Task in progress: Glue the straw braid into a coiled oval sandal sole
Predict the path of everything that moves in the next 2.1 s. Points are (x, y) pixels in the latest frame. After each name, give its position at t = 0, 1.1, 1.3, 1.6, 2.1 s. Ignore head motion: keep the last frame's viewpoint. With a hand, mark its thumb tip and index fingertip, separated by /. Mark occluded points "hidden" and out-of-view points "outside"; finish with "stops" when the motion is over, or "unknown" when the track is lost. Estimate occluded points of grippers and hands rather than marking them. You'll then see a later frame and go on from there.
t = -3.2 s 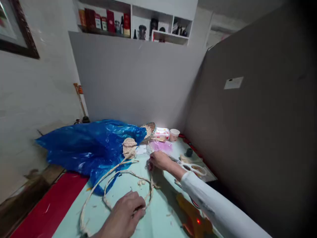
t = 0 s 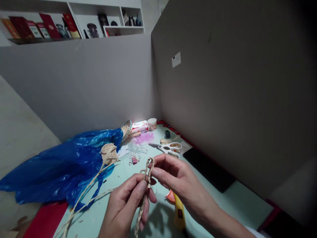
braided straw cord: (148, 177) (144, 183) (143, 186) (130, 181) (129, 180)
yellow hot glue gun: (178, 210) (178, 210) (178, 210) (178, 210) (172, 185)
left hand: (151, 179)/(153, 195) (148, 179)/(147, 181) (145, 181)/(144, 187) (130, 176)/(125, 185) (127, 176)/(122, 182)
right hand: (148, 169)/(151, 172) (146, 180)/(147, 194) (146, 180)/(145, 194) (179, 190)/(181, 199) (171, 211)/(169, 198)

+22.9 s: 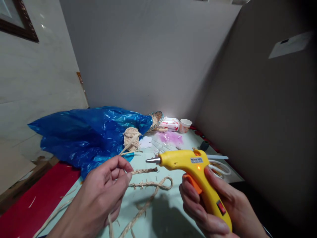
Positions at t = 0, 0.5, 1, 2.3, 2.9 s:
braided straw cord: (141, 184) (136, 184) (135, 184) (142, 186) (144, 186)
yellow hot glue gun: (196, 169) (192, 171) (196, 176) (196, 183) (192, 181)
left hand: (140, 168)/(130, 175) (133, 170)/(123, 180) (132, 174)/(120, 184) (142, 174)/(141, 169) (138, 174)/(138, 176)
right hand: (200, 166)/(196, 199) (198, 168)/(192, 201) (204, 178)/(187, 208) (206, 189)/(183, 211) (202, 185)/(183, 212)

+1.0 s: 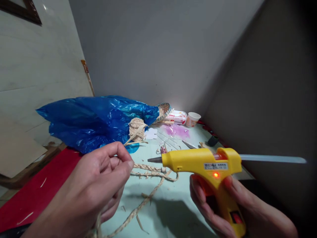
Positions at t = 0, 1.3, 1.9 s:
braided straw cord: (144, 173) (151, 176) (152, 176)
yellow hot glue gun: (213, 171) (212, 178) (209, 176)
left hand: (140, 163)/(127, 172) (151, 164)/(149, 159) (146, 164)/(145, 166)
right hand: (224, 173)/(200, 203) (227, 186)/(194, 205) (223, 181)/(196, 207)

